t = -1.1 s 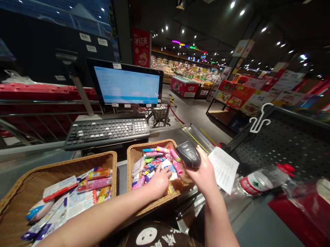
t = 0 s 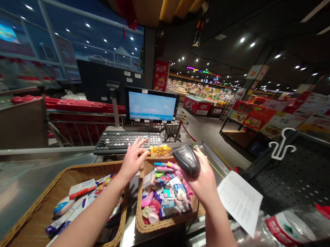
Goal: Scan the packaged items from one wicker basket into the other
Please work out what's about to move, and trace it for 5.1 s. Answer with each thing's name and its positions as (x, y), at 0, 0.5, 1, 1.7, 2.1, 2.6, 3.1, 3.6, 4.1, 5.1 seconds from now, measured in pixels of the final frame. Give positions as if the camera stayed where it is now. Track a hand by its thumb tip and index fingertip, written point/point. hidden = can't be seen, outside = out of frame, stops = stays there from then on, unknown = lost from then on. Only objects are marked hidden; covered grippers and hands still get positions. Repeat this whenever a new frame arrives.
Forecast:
black handheld barcode scanner: (187, 161) (155, 160) (138, 166) (128, 172) (119, 175) (114, 176) (108, 179) (108, 182) (110, 183) (148, 180)
yellow-orange packet: (160, 150) (144, 140) (131, 138) (119, 140) (112, 142) (104, 152) (100, 169) (101, 185) (106, 210) (104, 230)
left hand: (148, 152)/(149, 156) (129, 143)/(130, 149) (111, 143)/(114, 149) unknown
right hand: (186, 170)/(187, 153) (159, 171)/(154, 153) (144, 178)/(137, 161) (134, 184)/(125, 166) (125, 187)/(116, 170) (119, 188)/(111, 172) (114, 191)/(104, 176) (112, 195)/(105, 180) (112, 197)/(107, 180) (149, 192)/(147, 173)

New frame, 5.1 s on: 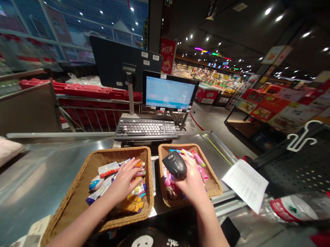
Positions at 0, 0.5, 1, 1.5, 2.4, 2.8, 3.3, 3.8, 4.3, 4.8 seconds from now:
black handheld barcode scanner: (175, 165) (217, 164) (223, 167) (222, 166) (219, 164) (216, 164) (200, 163) (179, 159) (157, 166) (141, 170)
white and pink correction tape pack: hidden hidden hidden hidden (194, 161) (191, 157) (179, 143) (163, 136) (138, 138) (120, 143)
left hand: (140, 179)/(143, 172) (191, 181)/(198, 166) (197, 186)/(201, 172) (198, 181)/(201, 173) (190, 164)/(191, 157) (185, 161)/(187, 152) (171, 147)/(172, 137) (154, 142)/(155, 132) (128, 144)/(129, 133) (110, 150)/(110, 139)
right hand: (177, 175)/(174, 159) (216, 173)/(217, 157) (224, 177)/(223, 161) (223, 176)/(224, 160) (217, 173)/(221, 156) (215, 172)/(218, 156) (203, 173)/(201, 155) (184, 169)/(179, 152) (165, 176)/(154, 160) (150, 180)/(138, 163)

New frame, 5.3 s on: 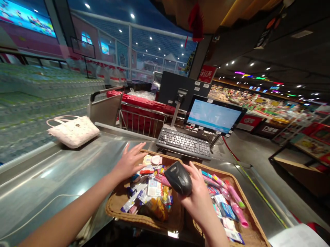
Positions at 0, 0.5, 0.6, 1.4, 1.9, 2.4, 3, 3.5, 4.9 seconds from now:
black handheld barcode scanner: (178, 178) (170, 180) (167, 181) (176, 187) (226, 193) (256, 199) (258, 196) (256, 195) (222, 183)
white and pink correction tape pack: (153, 161) (143, 171) (141, 174) hidden hidden hidden hidden hidden hidden
red and blue packet: hidden hidden hidden hidden hidden hidden hidden (219, 183) (201, 150)
left hand: (145, 164)/(148, 155) (135, 177)/(138, 168) (134, 179)/(138, 170) (147, 186)/(154, 174) (191, 186)/(194, 173) (209, 205)/(213, 191) (211, 186)/(212, 187) (211, 180)/(217, 179) (192, 151)/(195, 148)
right hand: (184, 192)/(177, 173) (175, 192)/(168, 174) (173, 194)/(166, 176) (180, 202)/(175, 181) (227, 204)/(226, 182) (255, 210)/(257, 190) (259, 209)/(259, 189) (257, 206)/(259, 188) (226, 196)/(220, 176)

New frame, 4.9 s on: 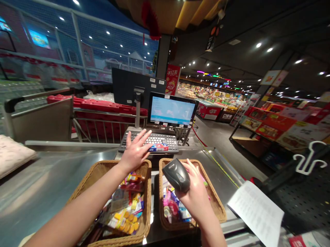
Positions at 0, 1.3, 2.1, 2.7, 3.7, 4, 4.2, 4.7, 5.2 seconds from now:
black handheld barcode scanner: (176, 175) (148, 178) (133, 183) (130, 184) (219, 180) (229, 182) (231, 182) (231, 182) (227, 179)
red and blue packet: (159, 148) (118, 167) (97, 195) hidden hidden (115, 201) stops
left hand: (150, 150)/(153, 147) (110, 170)/(115, 167) (92, 200)/(96, 197) (94, 209)/(96, 204) (190, 201)/(194, 180) (194, 208)/(197, 194) (197, 204)/(198, 192) (197, 186)/(200, 185) (188, 184)/(192, 181)
right hand: (181, 187)/(174, 169) (152, 190)/(145, 175) (136, 195)/(130, 181) (134, 196)/(128, 181) (214, 188)/(219, 171) (225, 191)/(230, 174) (228, 191)/(233, 175) (229, 191)/(233, 174) (226, 187)/(229, 171)

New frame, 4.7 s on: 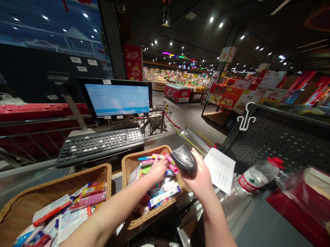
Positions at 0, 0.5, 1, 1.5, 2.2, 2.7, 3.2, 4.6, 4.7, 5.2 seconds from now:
black handheld barcode scanner: (184, 161) (180, 159) (169, 159) (146, 161) (101, 180) (79, 193) (67, 199) (73, 208) (74, 208) (82, 214)
blue glue stick packet: hidden (159, 171) (143, 161) (116, 159) (65, 162) (30, 171) (12, 185) (53, 214) (56, 216) (72, 224)
left hand: (164, 172)/(168, 170) (154, 175)/(158, 169) (135, 163)/(136, 162) (111, 162)/(113, 160) (58, 169)/(63, 165) (25, 179)/(31, 174) (9, 190)/(16, 187) (59, 213)/(62, 209) (62, 215)/(65, 211) (74, 224)/(82, 213)
right hand: (182, 170)/(185, 153) (180, 168)/(182, 151) (169, 169)/(170, 151) (148, 172)/(144, 153) (109, 193)/(100, 176) (90, 206)/(75, 190) (76, 213)/(62, 196) (79, 221)/(67, 206) (80, 222)/(68, 207) (90, 227)/(78, 210)

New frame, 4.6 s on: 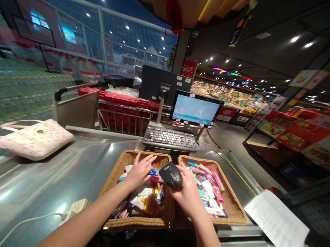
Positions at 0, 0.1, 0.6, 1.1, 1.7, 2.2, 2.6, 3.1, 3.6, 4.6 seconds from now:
black handheld barcode scanner: (171, 176) (171, 176) (172, 183) (182, 186) (229, 186) (235, 185) (235, 185) (232, 185) (230, 183) (222, 167)
blue glue stick packet: (155, 173) (154, 175) (156, 185) (162, 185) (169, 181) stops
green and teal tube pack: hidden hidden hidden hidden hidden hidden hidden (203, 185) (205, 172) (206, 143)
left hand: (151, 173)/(152, 172) (151, 176)/(153, 174) (152, 186)/(156, 181) (157, 186)/(159, 181) (201, 194)/(201, 186) (203, 196)/(204, 189) (201, 194)/(204, 188) (198, 185)/(200, 181) (198, 172)/(200, 169) (198, 144)/(201, 139)
right hand: (174, 187)/(169, 173) (174, 187)/(169, 174) (176, 195)/(170, 179) (186, 197)/(180, 183) (229, 194)/(231, 178) (235, 194)/(236, 179) (235, 195)/(235, 179) (233, 194)/(232, 178) (231, 193)/(231, 177) (224, 178)/(222, 163)

